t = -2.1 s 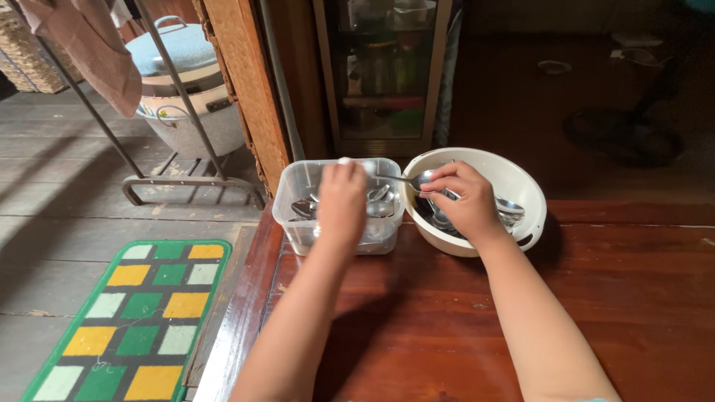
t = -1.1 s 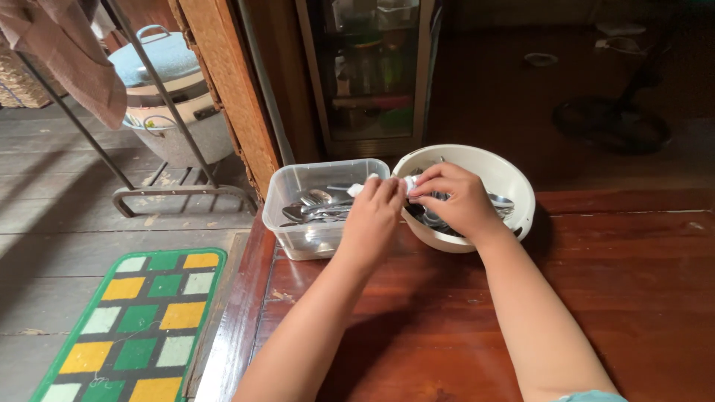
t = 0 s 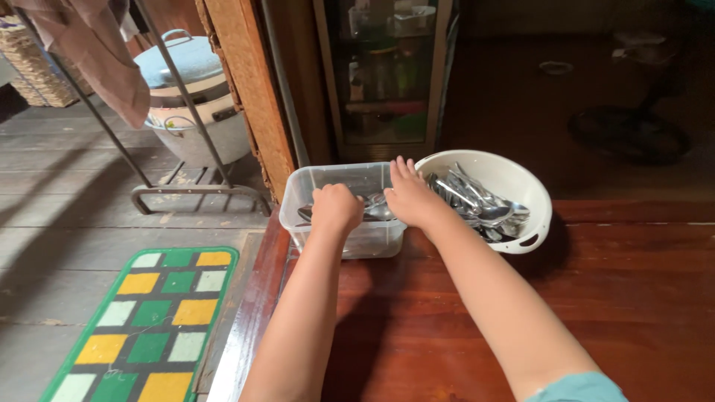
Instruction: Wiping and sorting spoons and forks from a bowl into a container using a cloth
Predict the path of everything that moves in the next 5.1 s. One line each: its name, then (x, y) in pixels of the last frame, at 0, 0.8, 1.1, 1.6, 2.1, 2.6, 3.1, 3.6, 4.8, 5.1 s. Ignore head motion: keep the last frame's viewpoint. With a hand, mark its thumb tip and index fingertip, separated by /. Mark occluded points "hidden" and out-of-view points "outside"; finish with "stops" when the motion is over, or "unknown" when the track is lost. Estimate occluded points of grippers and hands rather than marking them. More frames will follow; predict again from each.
small white cloth: hidden hidden hidden (367, 181) (329, 165) (397, 160) (391, 160) (388, 168) (381, 160) (383, 161)
metal spoon: hidden (364, 188) (371, 177) (396, 173) (415, 175) (420, 169) (422, 169) (424, 172) (421, 163) (421, 164)
left hand: (355, 200)/(345, 200) (359, 196)/(357, 194) (361, 190)/(361, 186) (365, 180)/(360, 179) (327, 167)/(322, 150) (390, 172)/(400, 173) (401, 178)/(402, 175) (393, 170)/(385, 161) (377, 174)/(387, 157) (378, 175)/(389, 159)
right hand: (384, 190)/(392, 163) (401, 196)/(398, 165) (375, 197)/(378, 178) (419, 162)/(408, 183) (461, 154)/(441, 153) (459, 157)/(443, 158) (464, 155)/(447, 158) (461, 159)/(445, 161) (466, 153)/(450, 154) (465, 153)/(450, 154)

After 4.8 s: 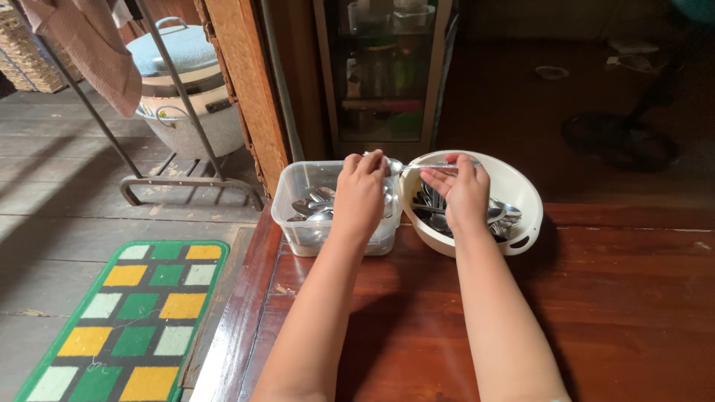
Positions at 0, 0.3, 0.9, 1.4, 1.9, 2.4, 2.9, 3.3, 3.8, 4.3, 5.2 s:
small white cloth: (380, 162) (382, 164) (341, 158) hidden hidden hidden (359, 160) (349, 159) (337, 159) (330, 159) hidden
metal spoon: (420, 166) (420, 167) (422, 166) (429, 160) (435, 158) (392, 136) (393, 172) (393, 170) (397, 170) (383, 169) (380, 178)
left hand: (375, 176)/(386, 159) (377, 177)/(389, 161) (352, 171)/(349, 147) (355, 179)/(358, 160) (393, 172)/(391, 181) (381, 174)/(379, 188) (353, 177)/(356, 159) (377, 175)/(389, 163) (349, 176)/(356, 156) (331, 168)/(328, 153) (398, 180)/(402, 176)
right hand: (465, 158)/(449, 158) (465, 158)/(449, 158) (465, 157)/(449, 159) (474, 155)/(460, 157) (440, 156)/(434, 146) (425, 184)/(425, 153) (437, 172)/(430, 166) (434, 173)/(428, 167) (446, 170)/(438, 162) (426, 196)/(421, 174) (413, 197)/(408, 176)

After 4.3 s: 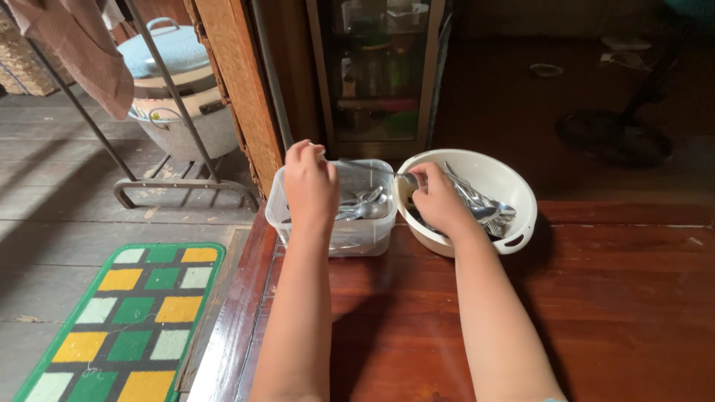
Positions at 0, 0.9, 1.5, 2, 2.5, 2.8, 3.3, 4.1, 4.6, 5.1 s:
metal spoon: (374, 169) (371, 177) (383, 170) (441, 176) (450, 191) (457, 201) (457, 201) (457, 201) (457, 201) hidden
metal spoon: hidden hidden hidden hidden hidden hidden hidden (342, 166) (365, 185) (414, 172)
left hand: (322, 168)/(319, 153) (389, 179)/(393, 175) (399, 185)/(409, 165) (319, 185)/(324, 177) (326, 185)/(318, 188) (347, 219)/(338, 212) (342, 208)/(340, 209) (347, 164)/(341, 162) (372, 184)/(370, 186) (323, 174)/(325, 139)
right hand: (418, 195)/(412, 173) (404, 196)/(399, 174) (398, 196)/(402, 163) (461, 197)/(463, 188) (426, 185)/(430, 174) (372, 197)/(386, 171) (376, 201)/(385, 170) (376, 201)/(377, 167) (360, 176)/(361, 184) (444, 163)/(422, 161)

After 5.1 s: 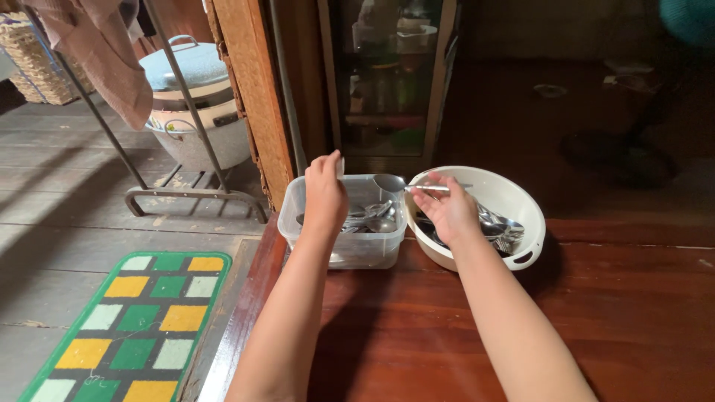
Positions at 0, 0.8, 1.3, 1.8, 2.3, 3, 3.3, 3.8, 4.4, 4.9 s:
metal spoon: (422, 186) (417, 189) (421, 194) (429, 189) (430, 185) (391, 177) (392, 186) (400, 190) stops
left hand: (334, 185)/(337, 152) (377, 204)/(384, 196) (375, 199)/(382, 197) (376, 195)/(378, 190) (391, 201)/(398, 191) (403, 204)/(418, 192) (400, 207)/(411, 197) (380, 174)/(390, 168) (396, 204)/(404, 196) (362, 193)/(367, 189)
right hand: (453, 178)/(431, 177) (443, 181)/(428, 175) (448, 185)/(431, 180) (457, 183)/(439, 177) (456, 176)/(436, 175) (406, 203)/(405, 193) (411, 211)/(404, 198) (427, 204)/(433, 199) (425, 193)/(428, 202) (434, 191)/(438, 201)

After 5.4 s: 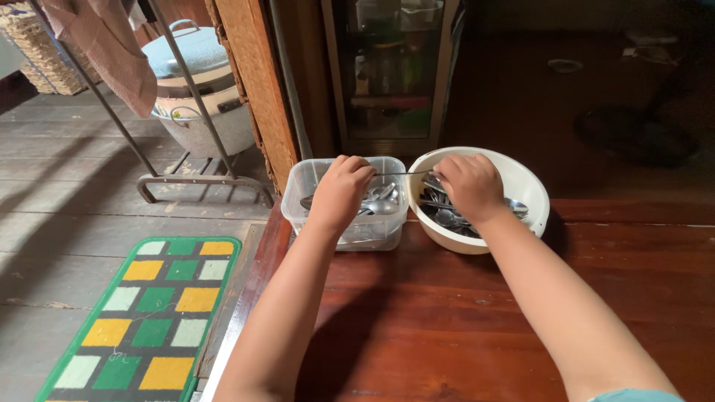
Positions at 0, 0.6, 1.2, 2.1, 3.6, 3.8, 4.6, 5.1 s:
small white cloth: hidden hidden (370, 162) hidden (354, 172) (353, 170) (383, 165) (385, 155)
metal spoon: (404, 173) (420, 170) (410, 173) (462, 185) hidden hidden hidden hidden
metal spoon: hidden hidden hidden hidden (389, 139) (407, 138) (420, 176) (423, 179)
left hand: (371, 177)/(372, 175) (403, 197)/(407, 175) (398, 180)/(413, 164) (342, 192)/(348, 193) (355, 166)/(360, 170) (349, 171)/(349, 167) (384, 189)/(398, 183) (386, 173)/(398, 164)
right hand: (439, 169)/(444, 174) (421, 181)/(410, 168) (425, 183)/(410, 177) (445, 178)/(441, 165) (391, 141)/(384, 141) (411, 145)/(402, 161) (433, 178)/(436, 161) (436, 181)/(438, 162)

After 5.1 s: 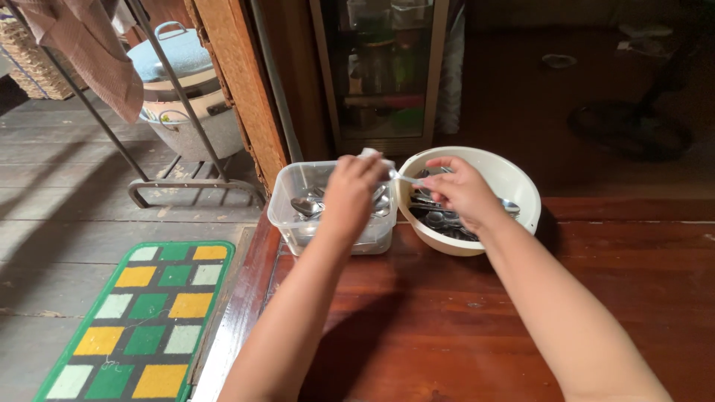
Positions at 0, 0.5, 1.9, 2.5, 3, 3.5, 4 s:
small white cloth: (371, 156) (357, 153) (349, 152) (359, 157) (358, 159) (379, 150) hidden
metal spoon: (411, 180) (415, 175) (399, 176) (394, 181) (394, 178) (378, 156) (380, 166)
left hand: (373, 175)/(384, 165) (356, 172)/(365, 155) (350, 172)/(364, 155) (364, 173)/(377, 166) (372, 177)/(383, 171) (369, 146)/(360, 143) (391, 172)/(399, 161)
right hand: (424, 182)/(426, 162) (431, 179)/(437, 165) (417, 188)/(400, 175) (406, 188)/(392, 177) (405, 187)/(407, 155) (391, 180)/(382, 174) (410, 160)/(404, 151)

